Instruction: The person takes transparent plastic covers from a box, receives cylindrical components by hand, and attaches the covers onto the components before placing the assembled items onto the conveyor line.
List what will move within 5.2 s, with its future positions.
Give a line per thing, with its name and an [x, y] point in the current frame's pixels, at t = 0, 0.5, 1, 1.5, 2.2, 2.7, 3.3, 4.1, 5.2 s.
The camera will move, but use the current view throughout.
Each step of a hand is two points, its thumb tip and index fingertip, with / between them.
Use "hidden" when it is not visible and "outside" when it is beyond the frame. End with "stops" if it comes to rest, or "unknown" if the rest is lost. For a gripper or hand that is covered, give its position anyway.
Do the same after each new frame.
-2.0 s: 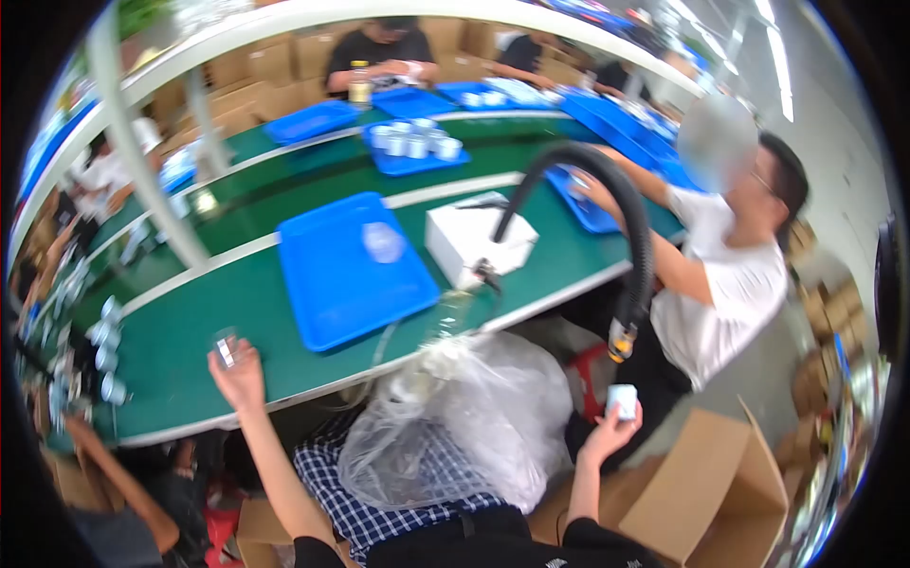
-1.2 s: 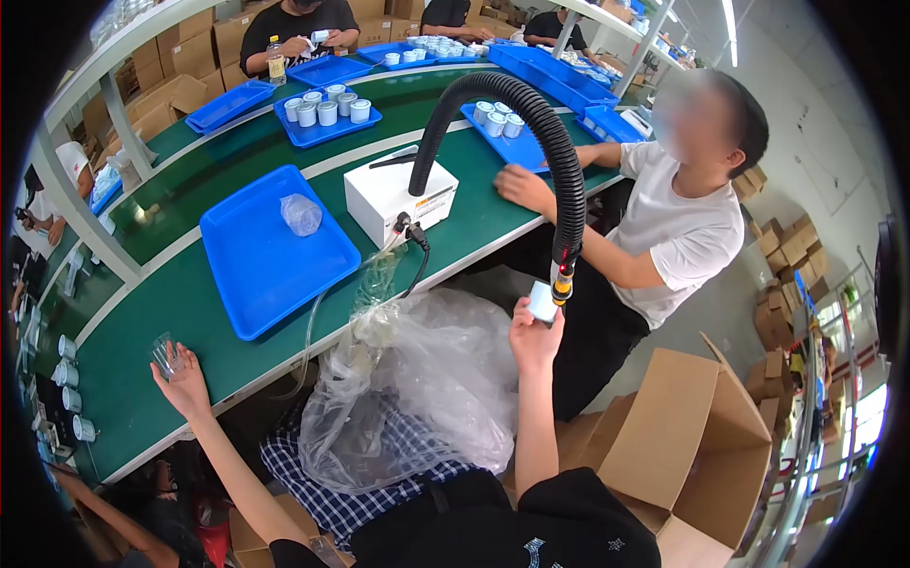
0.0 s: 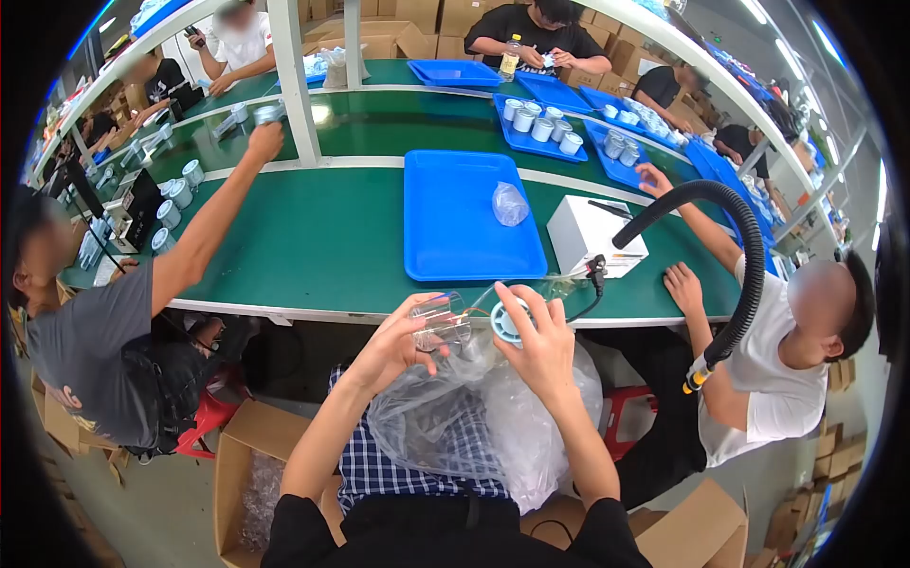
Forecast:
light blue cylindrical component: [510, 321] [456, 371] [449, 372] [457, 368] [430, 351] [434, 358] [424, 359] [466, 386] [257, 238]
transparent plastic cover: [441, 322] [431, 368] [445, 371] [455, 366] [428, 347] [433, 355] [423, 354] [465, 383] [256, 243]
left hand: [423, 315]/[443, 297] [423, 335]/[442, 358] [429, 332]/[449, 367] [441, 342]/[450, 335] [437, 391]/[414, 318] [436, 395]/[417, 328] [429, 392]/[401, 334] [465, 423]/[449, 349] [248, 233]/[240, 244]
right hand: [507, 335]/[503, 289] [457, 405]/[465, 345] [451, 415]/[458, 331] [455, 402]/[468, 333] [454, 396]/[444, 346] [461, 411]/[439, 376] [478, 415]/[456, 395] [527, 350]/[467, 341] [491, 292]/[482, 289]

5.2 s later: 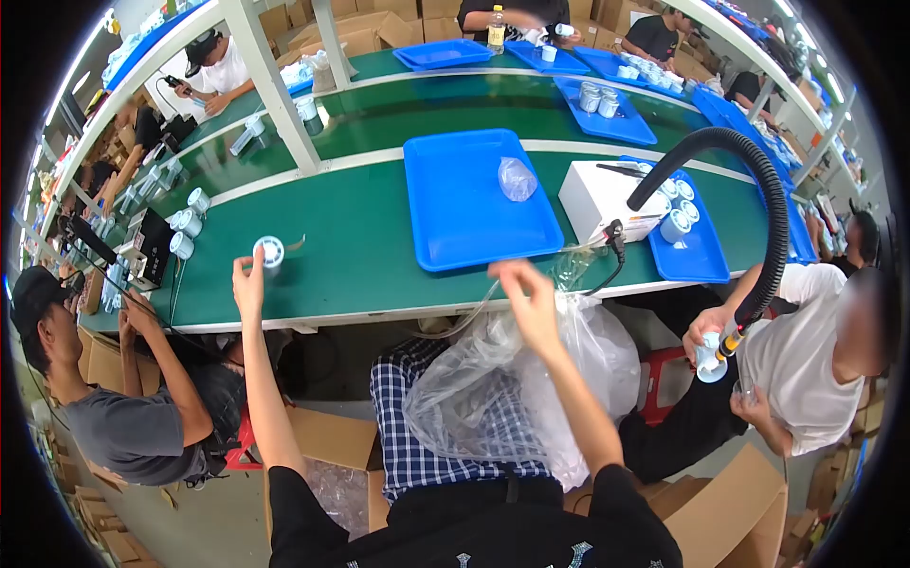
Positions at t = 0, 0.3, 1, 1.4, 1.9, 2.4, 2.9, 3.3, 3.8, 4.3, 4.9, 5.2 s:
transparent plastic cover: [516, 179] [502, 233] [464, 369] [410, 374] [452, 411] [447, 404] [467, 412] [459, 414] [475, 401] [474, 382] [456, 363] [479, 375]
light blue cylindrical component: [675, 224] [675, 224] [675, 224] [675, 224] [680, 224] [684, 321] [692, 365] [720, 370] [689, 359] [605, 368] [490, 378] [479, 379]
small clear plastic wrapper: [516, 179] [512, 215] [490, 348] hidden hidden hidden hidden hidden hidden hidden hidden hidden
left hand: [259, 251]/[253, 263] [242, 269]/[239, 272] [448, 346]/[491, 350] [384, 362]/[412, 358] [432, 393]/[465, 401] [427, 389]/[453, 389] [451, 402]/[471, 397] [441, 400]/[464, 397] [467, 399]/[478, 383] [463, 377]/[474, 359] [451, 389]/[443, 337] [469, 407]/[467, 348]
right hand: [505, 275]/[495, 273] [499, 187]/[512, 168] [487, 327]/[508, 357] [561, 430]/[565, 417] [672, 224]/[695, 221] [673, 331]/[704, 328] [702, 378]/[688, 357] [714, 366]/[717, 351] [695, 368]/[703, 361] [614, 377]/[622, 353] [502, 405]/[495, 364] [485, 417]/[501, 344]

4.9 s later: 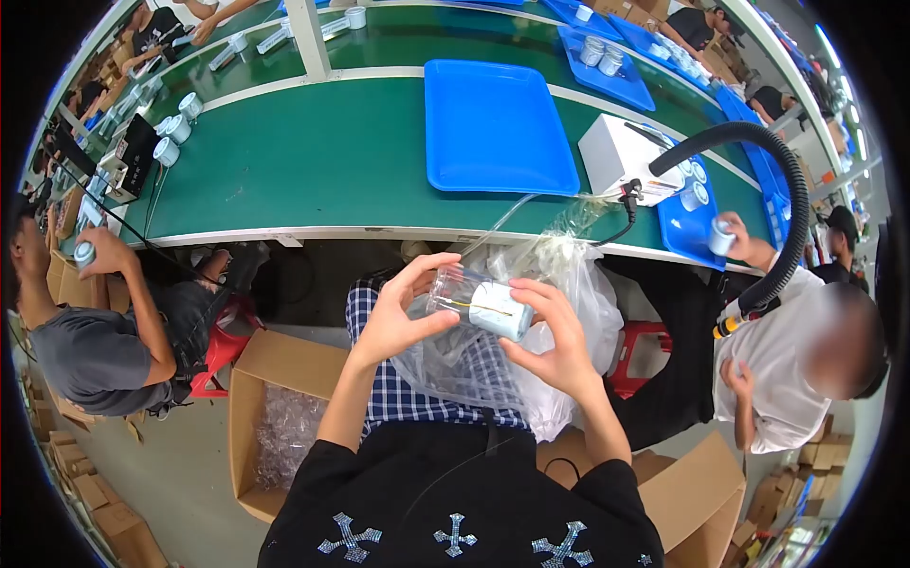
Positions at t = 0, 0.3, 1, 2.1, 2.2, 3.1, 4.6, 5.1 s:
transparent plastic cover: [458, 291] [481, 307] [495, 299] [494, 321] [490, 317] [511, 338] [485, 326] [506, 335]
light blue cylindrical component: [499, 311] [488, 309] [499, 300] [498, 325] [494, 321] [512, 340] [487, 328] [509, 337]
left hand: [459, 317]/[456, 258] [478, 339]/[483, 274] [503, 361]/[484, 274] [488, 361]/[479, 298] [489, 356]/[475, 289] [507, 386]/[485, 301] [488, 366]/[471, 295] [513, 378]/[493, 304]
right hand: [509, 342]/[511, 295] [489, 353]/[521, 274] [489, 342]/[522, 290] [502, 357]/[511, 293] [481, 359]/[510, 290] [596, 331]/[523, 302] [519, 329]/[498, 271] [572, 327]/[514, 299]

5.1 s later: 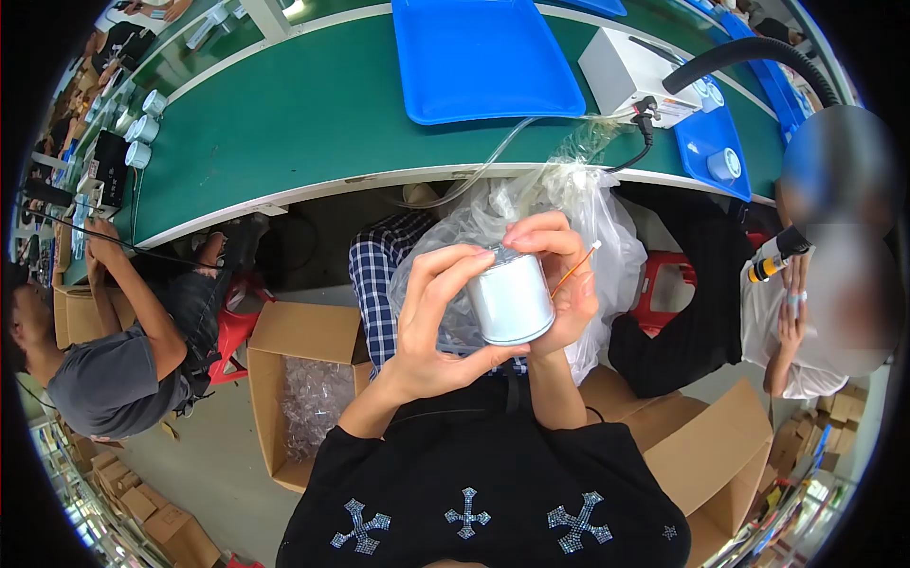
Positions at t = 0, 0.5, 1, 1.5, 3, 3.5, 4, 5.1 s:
transparent plastic cover: [509, 293] [502, 226] [655, 229] [803, 307] hidden hidden hidden hidden
light blue cylindrical component: [510, 298] [505, 231] [654, 234] [803, 307] hidden hidden hidden hidden
left hand: [524, 342]/[488, 256] [555, 268]/[517, 199] [509, 200]/[496, 149] [298, 78]/[303, 70] [340, 94]/[340, 85] [339, 95]/[339, 86] [343, 94]/[346, 87] [386, 108]/[374, 87]
right hand: [593, 278]/[516, 245] [574, 302]/[587, 212] [667, 259]/[684, 233] [731, 307]/[733, 292] [797, 270]/[789, 247] [796, 268]/[785, 237] [738, 285]/[720, 268] [545, 339]/[544, 338]

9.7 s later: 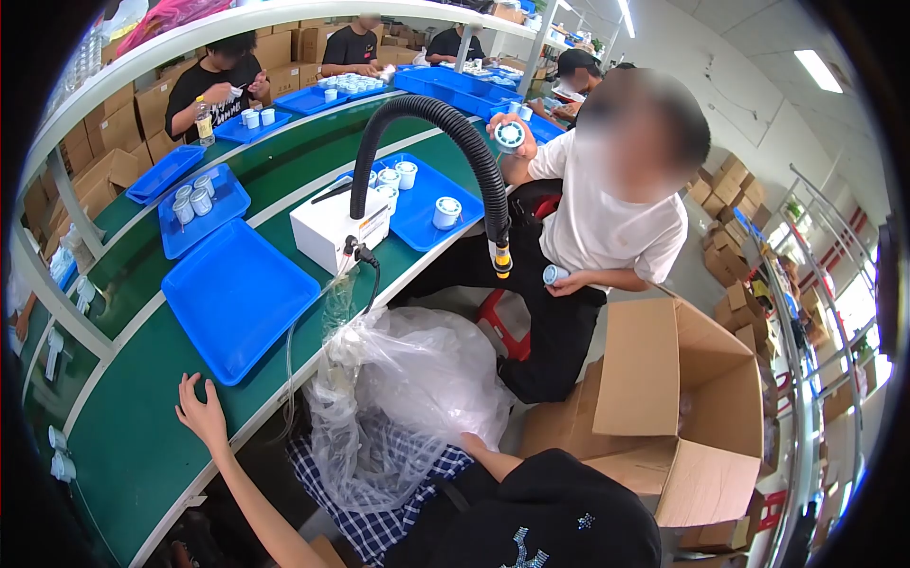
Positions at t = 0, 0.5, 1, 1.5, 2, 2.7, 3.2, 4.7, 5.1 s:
right hand: [458, 436]/[459, 436] [456, 437]/[457, 438] [458, 436]/[458, 436] [457, 437]/[458, 438] [459, 435]/[460, 436] [415, 209]/[419, 187] [410, 243]/[414, 220] [635, 521]/[645, 511] [642, 427]/[651, 422]

